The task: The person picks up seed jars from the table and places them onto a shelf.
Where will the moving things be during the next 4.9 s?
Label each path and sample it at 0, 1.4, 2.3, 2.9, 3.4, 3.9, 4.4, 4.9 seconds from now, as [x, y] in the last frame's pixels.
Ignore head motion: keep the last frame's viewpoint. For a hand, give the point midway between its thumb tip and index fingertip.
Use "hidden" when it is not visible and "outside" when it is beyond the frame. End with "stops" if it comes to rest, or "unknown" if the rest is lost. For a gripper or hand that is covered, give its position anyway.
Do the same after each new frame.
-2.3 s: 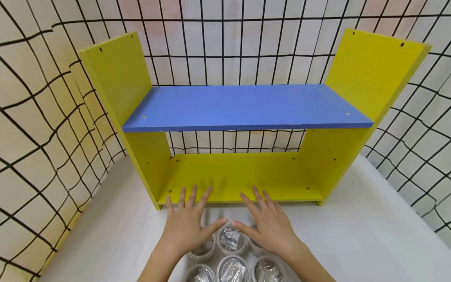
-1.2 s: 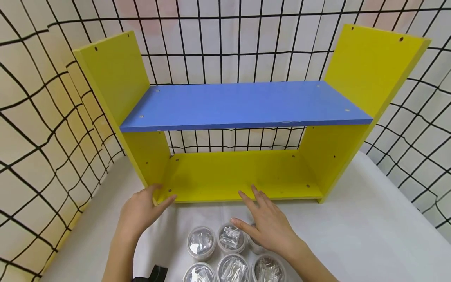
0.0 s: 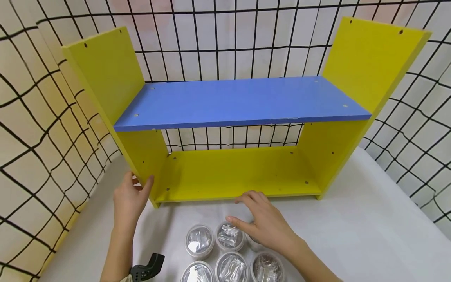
clear seed jar with red label: [268, 269] [268, 269] [265, 270] [267, 263] [262, 244] [247, 208] [226, 167] [203, 115]
right hand: [234, 210] [255, 262] [256, 274] [257, 263] [254, 246] [237, 210] [219, 171] [195, 108]

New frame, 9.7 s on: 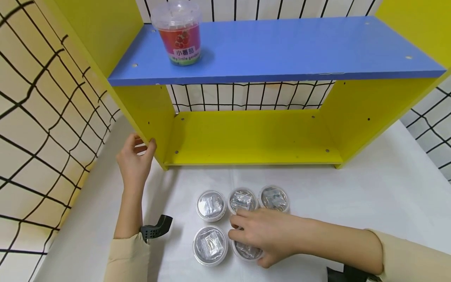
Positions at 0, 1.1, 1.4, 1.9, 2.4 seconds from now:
clear seed jar with red label: [248, 244] [250, 246] [250, 246] [254, 244] [258, 226]
right hand: [250, 248] [249, 255] [249, 254] [255, 253] [256, 232]

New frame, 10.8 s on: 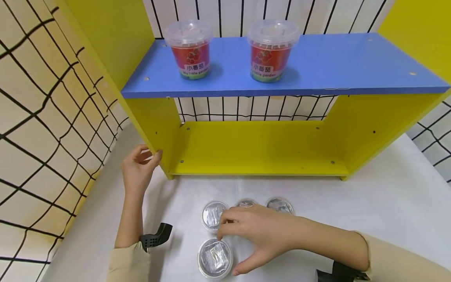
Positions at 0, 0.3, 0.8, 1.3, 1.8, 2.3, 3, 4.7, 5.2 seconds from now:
clear seed jar with red label: [215, 259] [215, 259] [214, 260] [213, 260] [212, 260] [225, 259] [256, 225] hidden hidden
right hand: [230, 255] [217, 263] [214, 268] [211, 267] [210, 268] [221, 268] [253, 230] unknown

